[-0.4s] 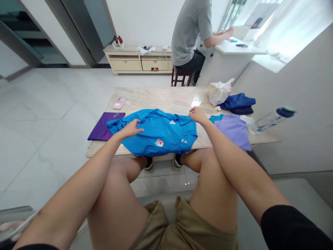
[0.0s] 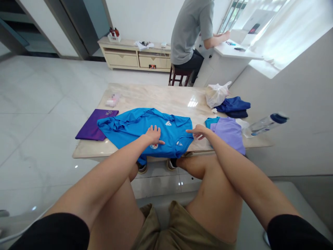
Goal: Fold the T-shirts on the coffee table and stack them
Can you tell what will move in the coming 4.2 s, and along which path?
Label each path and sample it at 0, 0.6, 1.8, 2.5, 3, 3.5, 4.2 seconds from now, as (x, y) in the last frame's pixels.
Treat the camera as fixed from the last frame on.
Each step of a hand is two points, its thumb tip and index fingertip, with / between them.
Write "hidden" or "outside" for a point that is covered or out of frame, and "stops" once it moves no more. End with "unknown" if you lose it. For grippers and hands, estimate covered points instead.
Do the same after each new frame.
bright blue T-shirt with white print: (147, 131) (153, 137) (163, 110) (166, 128) (168, 138) (162, 141) (157, 147)
left hand: (164, 143)/(160, 128) (177, 121)/(178, 116) (147, 99)/(149, 108) (144, 109)/(145, 115) (156, 136)/(155, 139) (135, 126)/(137, 128) (141, 132)/(144, 136)
right hand: (185, 133)/(192, 135) (179, 115)/(180, 114) (197, 89)/(194, 96) (195, 102)/(196, 112) (184, 106)/(186, 115) (173, 137)/(179, 136) (166, 145)/(165, 146)

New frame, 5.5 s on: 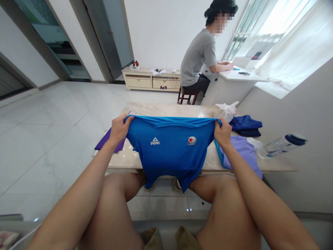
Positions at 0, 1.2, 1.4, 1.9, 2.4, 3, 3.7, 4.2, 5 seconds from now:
bright blue T-shirt with white print: (172, 148) (183, 168) (175, 157) (168, 150) (168, 152) (168, 150) (167, 149) (168, 152) (170, 149)
left hand: (133, 116)/(130, 123) (36, 109)/(56, 114) (91, 126)/(91, 130) (138, 130)/(134, 134) (154, 143)/(155, 140) (158, 134)/(156, 128) (157, 140)/(154, 133) (156, 137)/(155, 130) (168, 157)/(167, 153)
right hand: (215, 118)/(213, 121) (311, 110)/(273, 110) (255, 128)/(243, 130) (198, 128)/(201, 133) (184, 143)/(182, 140) (182, 134)/(183, 129) (180, 142)/(182, 135) (201, 135)/(199, 133) (212, 134)/(213, 135)

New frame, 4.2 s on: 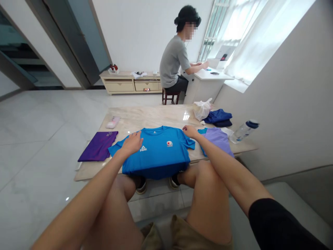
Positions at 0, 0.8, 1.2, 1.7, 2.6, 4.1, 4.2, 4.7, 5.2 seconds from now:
left hand: (143, 139)/(141, 132) (156, 155)/(155, 153) (152, 157)/(152, 154) (149, 157)/(149, 154) (117, 152)/(110, 151) (127, 142)/(125, 140) (129, 139)/(125, 137) (140, 142)/(137, 138) (138, 143)/(136, 140)
right hand: (184, 131)/(183, 130) (194, 129)/(195, 131) (191, 135)/(192, 136) (172, 131)/(172, 133) (179, 134)/(179, 137) (187, 132)/(185, 132) (185, 131)/(184, 131) (174, 137)/(175, 133) (176, 136)/(176, 134)

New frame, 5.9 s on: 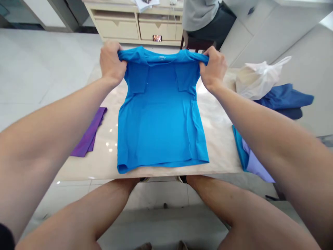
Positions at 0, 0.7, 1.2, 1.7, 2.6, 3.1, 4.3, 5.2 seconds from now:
bright blue T-shirt with white print: (161, 111) (161, 129) (162, 130) (163, 132) (160, 143) (162, 144) (160, 140) (159, 139)
left hand: (126, 58)/(123, 58) (122, 144)/(127, 142) (131, 160)/(127, 150) (112, 160)/(112, 156) (115, 169)/(116, 157) (126, 158)/(124, 152) (141, 134)/(138, 123) (180, 160)/(184, 145)
right hand: (202, 62)/(201, 60) (200, 139)/(192, 135) (200, 148)/(201, 140) (211, 149)/(212, 145) (212, 157)/(215, 159) (215, 163)/(218, 161) (212, 164)/(212, 159) (211, 138)/(210, 135)

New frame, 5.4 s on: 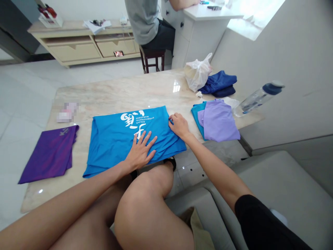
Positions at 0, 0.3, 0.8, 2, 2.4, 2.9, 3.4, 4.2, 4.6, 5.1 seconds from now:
bright blue T-shirt with white print: (132, 139) (132, 139) (132, 139) (133, 138) (133, 138) (134, 139) (135, 137) (141, 138) (132, 145) (122, 145)
left hand: (155, 150)/(157, 137) (155, 149)/(157, 137) (155, 149)/(157, 137) (155, 149)/(157, 137) (156, 149)/(158, 135) (140, 151)/(139, 145) (159, 146)/(161, 146) (185, 136)/(184, 139) (164, 140)/(159, 144) (122, 149)/(116, 154)
right hand: (170, 120)/(168, 120) (176, 113)/(175, 115) (168, 108)/(168, 109) (169, 102)/(170, 104) (175, 118)/(175, 118) (184, 137)/(188, 142) (179, 110)/(179, 113) (171, 119)/(176, 123) (158, 110)/(162, 114) (129, 112)/(134, 119)

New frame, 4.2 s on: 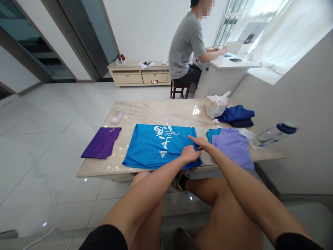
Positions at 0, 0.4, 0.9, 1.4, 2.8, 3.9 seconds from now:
bright blue T-shirt with white print: (163, 146) (157, 149) (149, 147) (153, 148) (150, 148) (150, 150)
left hand: (198, 152)/(197, 155) (181, 150)/(177, 152) (149, 149)/(145, 151) (147, 153)/(144, 150) (128, 153)/(127, 155) (133, 147)/(132, 146)
right hand: (188, 136)/(192, 141) (179, 127)/(182, 131) (159, 125)/(161, 130) (157, 128)/(157, 125) (159, 127)/(162, 127) (165, 146)/(166, 145)

